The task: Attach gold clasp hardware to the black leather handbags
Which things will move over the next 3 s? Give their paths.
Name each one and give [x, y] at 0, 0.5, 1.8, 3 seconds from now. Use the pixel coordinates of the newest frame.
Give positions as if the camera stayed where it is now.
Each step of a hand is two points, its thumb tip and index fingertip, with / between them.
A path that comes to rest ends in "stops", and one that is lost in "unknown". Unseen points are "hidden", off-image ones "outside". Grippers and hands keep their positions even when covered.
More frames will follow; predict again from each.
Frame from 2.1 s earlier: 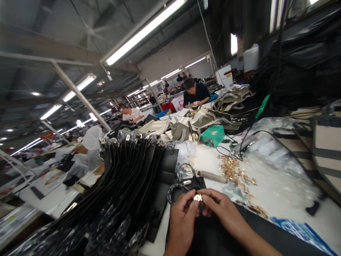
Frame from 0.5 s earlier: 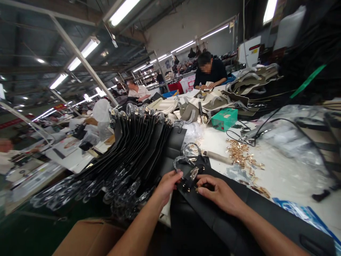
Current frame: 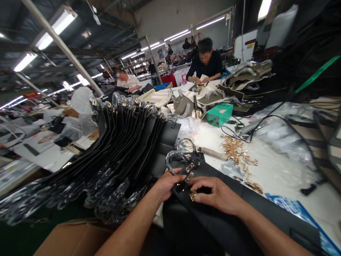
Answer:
black leather handbag panel with wrapped handles: [232, 217] [223, 214] [220, 211] [216, 204]
gold clasp hardware: [193, 196] [193, 166] [184, 164] [184, 163]
left hand: [189, 179]/[190, 173] [188, 187]/[190, 171] [185, 186]/[188, 171] [183, 185]/[187, 172]
right hand: [195, 198]/[192, 194] [195, 170]/[194, 166] [189, 175]/[185, 174] [187, 174]/[190, 176]

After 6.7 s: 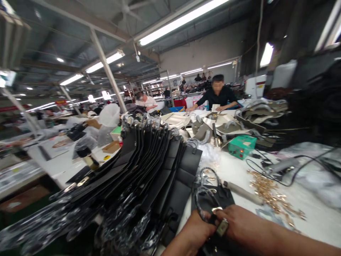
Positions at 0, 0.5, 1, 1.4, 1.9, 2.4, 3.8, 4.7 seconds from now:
black leather handbag panel with wrapped handles: [242, 243] [250, 246] outside outside outside outside outside outside
gold clasp hardware: [217, 210] [218, 207] [223, 216] [229, 226] outside outside [225, 254] [247, 180]
right hand: [226, 229]/[222, 233] [226, 229]/[230, 231] unknown

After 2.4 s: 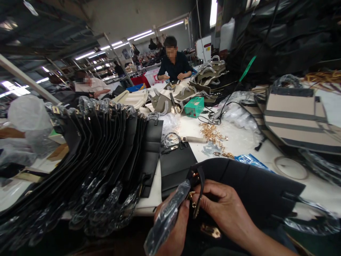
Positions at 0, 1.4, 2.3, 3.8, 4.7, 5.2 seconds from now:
black leather handbag panel with wrapped handles: [237, 192] [228, 207] [203, 189] [222, 240] [243, 238] [222, 195]
gold clasp hardware: [193, 199] [174, 182] [177, 128] [203, 168] [219, 166] [225, 175]
left hand: [189, 201]/[190, 188] [176, 188]/[175, 177] [153, 163]/[165, 147] [165, 181]/[190, 163] [195, 193]/[206, 185] [188, 180]/[196, 176]
right hand: [195, 196]/[195, 203] [200, 179]/[194, 178] [180, 137]/[175, 116] [211, 177]/[211, 173] [222, 171]/[217, 172] [229, 182]/[232, 185]

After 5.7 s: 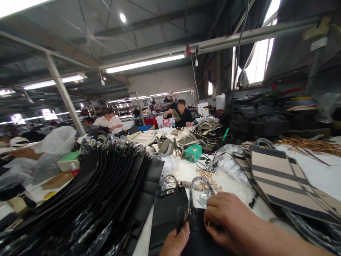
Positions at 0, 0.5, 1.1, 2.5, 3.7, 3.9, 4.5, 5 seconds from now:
gold clasp hardware: [208, 223] [211, 224] [210, 227] [212, 231] [212, 231] [214, 229] [224, 227] [224, 224]
right hand: [211, 226]/[213, 230] [220, 232]/[216, 234] [216, 232]/[210, 233] [216, 237]/[213, 240] [213, 237]/[212, 237] [213, 233]/[212, 232] [228, 240]/[223, 232] [228, 235]/[223, 229]

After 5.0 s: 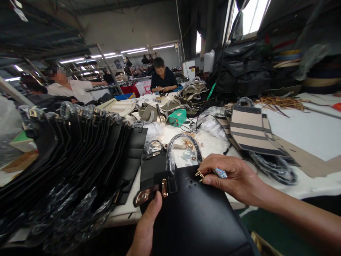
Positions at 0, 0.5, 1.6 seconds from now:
black leather handbag panel with wrapped handles: [197, 226] [201, 227] [205, 229]
left hand: [158, 190]/[163, 176] [159, 190]/[165, 176] [169, 192]/[174, 178]

